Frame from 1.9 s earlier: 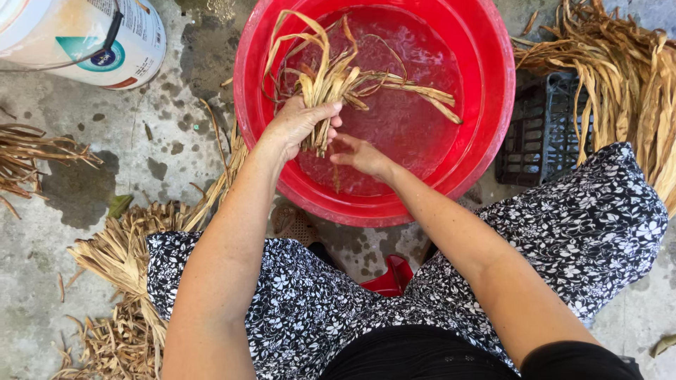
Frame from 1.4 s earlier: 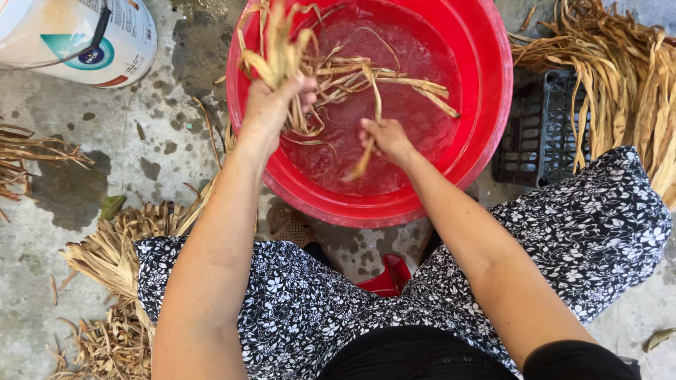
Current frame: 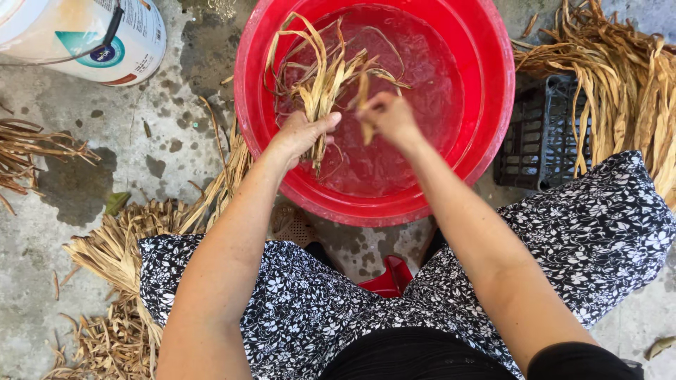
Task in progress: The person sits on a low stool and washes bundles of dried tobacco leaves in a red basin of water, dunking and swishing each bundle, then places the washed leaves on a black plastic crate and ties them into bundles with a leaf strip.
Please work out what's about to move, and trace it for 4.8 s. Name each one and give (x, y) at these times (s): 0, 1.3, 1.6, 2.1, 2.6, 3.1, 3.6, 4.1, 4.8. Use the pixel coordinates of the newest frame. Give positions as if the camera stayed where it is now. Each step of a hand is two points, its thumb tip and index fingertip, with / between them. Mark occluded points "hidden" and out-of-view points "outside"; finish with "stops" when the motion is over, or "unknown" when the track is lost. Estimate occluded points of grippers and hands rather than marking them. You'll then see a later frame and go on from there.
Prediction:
bundle of dried tobacco leaves: (320, 90) (271, 66) (316, 92) (239, 49) (206, 51) (312, 106) (251, 74) (240, 28) (176, 69)
left hand: (338, 116)/(336, 116) (283, 81)/(285, 83) (330, 123)/(328, 119) (255, 72)/(251, 66) (236, 73)/(226, 67) (320, 141)/(316, 141) (271, 99)/(273, 97) (219, 55)/(215, 49) (154, 73)/(149, 60)
right hand: (360, 115)/(363, 114) (401, 95)/(400, 96) (332, 147)/(335, 146) (448, 99)/(437, 106) (523, 55)/(511, 61) (339, 154)/(327, 139) (321, 136)/(308, 114) (439, 20)/outside (430, 112)/(434, 99)

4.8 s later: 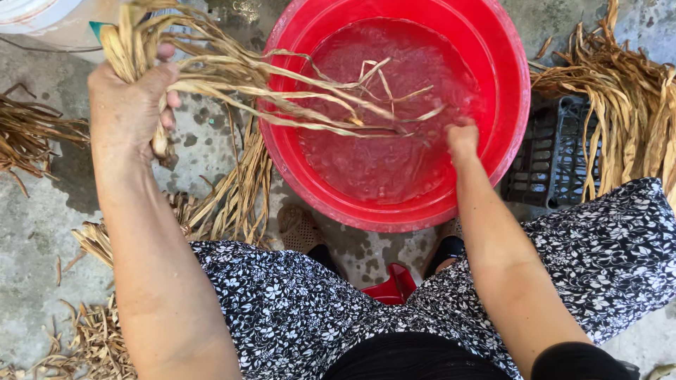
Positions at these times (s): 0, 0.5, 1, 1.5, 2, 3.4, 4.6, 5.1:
bundle of dried tobacco leaves: (201, 63) (202, 71) (142, 58) (298, 67) (271, 28) (295, 31) (403, 92) (391, 121)
left hand: (180, 66)/(176, 53) (187, 77)/(188, 63) (78, 46)/(77, 37) (321, 89)/(320, 76) (289, 26)/(289, 12) (330, 43)/(329, 31) (346, 110)/(344, 91) (347, 94)/(345, 76)
right hand: (437, 123)/(442, 112) (406, 95)/(406, 74) (571, 37)/(573, 40) (392, 89)/(388, 65) (410, 61)/(399, 50) (418, 64)/(398, 67) (417, 136)/(421, 138) (436, 148)/(441, 152)

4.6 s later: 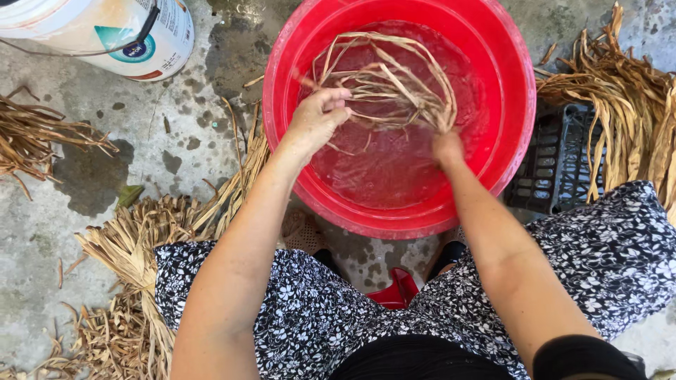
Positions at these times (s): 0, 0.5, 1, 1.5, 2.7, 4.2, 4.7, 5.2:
bundle of dried tobacco leaves: (407, 93) (395, 123) (415, 5) (378, 21) hidden hidden hidden hidden
bundle of dried tobacco leaves: (239, 185) (239, 185) (239, 185) (239, 185) (239, 185) (239, 185) (239, 185) (191, 153)
left hand: (352, 111)/(350, 93) (353, 95)/(351, 77) (401, 59)/outside (325, 34)/(321, 25) (330, 51)/(328, 38) (189, 15)/(194, 14) (213, 160)/(203, 158) (277, 171)/(238, 159)
right hand: (421, 137)/(425, 139) (440, 149)/(445, 154) outside outside/(535, 2) outside (642, 212)/outside (493, 84)/(497, 55) (510, 108)/(501, 83)

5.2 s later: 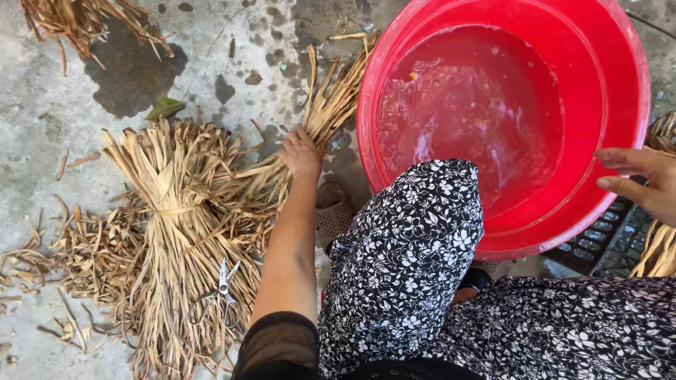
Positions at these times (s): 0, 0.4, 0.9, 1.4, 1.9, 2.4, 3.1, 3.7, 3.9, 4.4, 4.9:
bundle of dried tobacco leaves: (317, 121) (306, 108) (345, 116) (403, 129) (498, 149) (498, 149) (498, 149) (498, 149) (498, 149) (493, 121) (480, 104)
thin stray leaf strip: hidden hidden hidden hidden (534, 254) (534, 254) (518, 217) (526, 223) hidden hidden hidden
left hand: (331, 152)/(296, 126) (306, 121)/(298, 123) unknown
right hand: (600, 179)/(597, 151) (599, 180)/(596, 151) (599, 171)/(598, 138) (632, 194)/(632, 163) (588, 179)/(592, 155) (502, 174)/(505, 162) (498, 198)/(485, 194) (513, 161)/(502, 161) outside (464, 140)/(486, 130) (438, 142)/(432, 141)

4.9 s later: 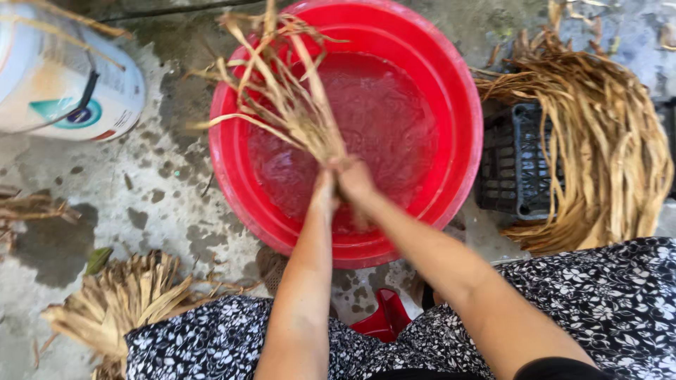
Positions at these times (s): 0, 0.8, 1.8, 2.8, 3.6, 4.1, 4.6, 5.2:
bundle of dried tobacco leaves: (312, 121) (323, 125) (304, 137) (300, 134) (359, 138) (317, 138) (328, 127) (371, 160)
left hand: (332, 152)/(339, 146) (332, 143)/(357, 136) (334, 147)/(347, 144) (331, 151)/(331, 154) (399, 199)/(391, 187) (306, 122)/(343, 117) (308, 109)/(344, 108) (413, 196)/(404, 198)
right hand: (329, 157)/(328, 157) (342, 138)/(352, 122) (336, 144)/(335, 132) (353, 167)/(356, 173) (359, 135)/(365, 132) (311, 140)/(320, 130) (321, 122)/(327, 115) (349, 150)/(353, 136)

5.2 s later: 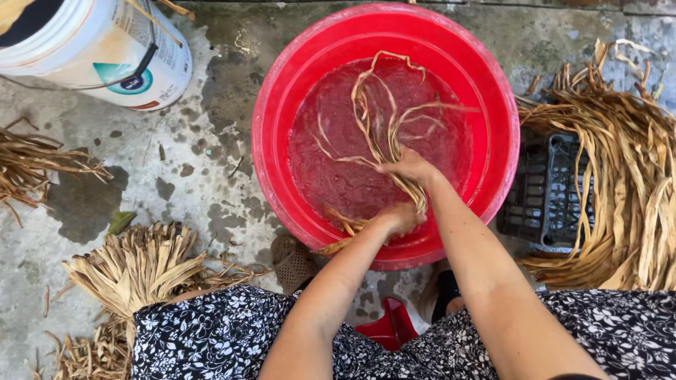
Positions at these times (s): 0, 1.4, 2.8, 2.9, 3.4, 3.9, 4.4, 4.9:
bundle of dried tobacco leaves: (399, 171) (390, 195) (379, 152) (378, 150) (366, 143) (355, 139) (372, 143) (370, 131)
left hand: (434, 212)/(424, 213) (387, 173)/(388, 167) (308, 105)/(322, 114) (345, 122)/(328, 127) (358, 144)/(372, 152) (350, 139)/(372, 136) (367, 148)/(359, 148) (380, 155)/(389, 153)
right hand: (377, 158)/(382, 145) (416, 133)/(415, 132) (443, 115)/(433, 120) (396, 135)/(407, 131) (357, 154)/(371, 142) (354, 145)/(373, 126) (434, 117)/(425, 123) (385, 153)/(388, 150)

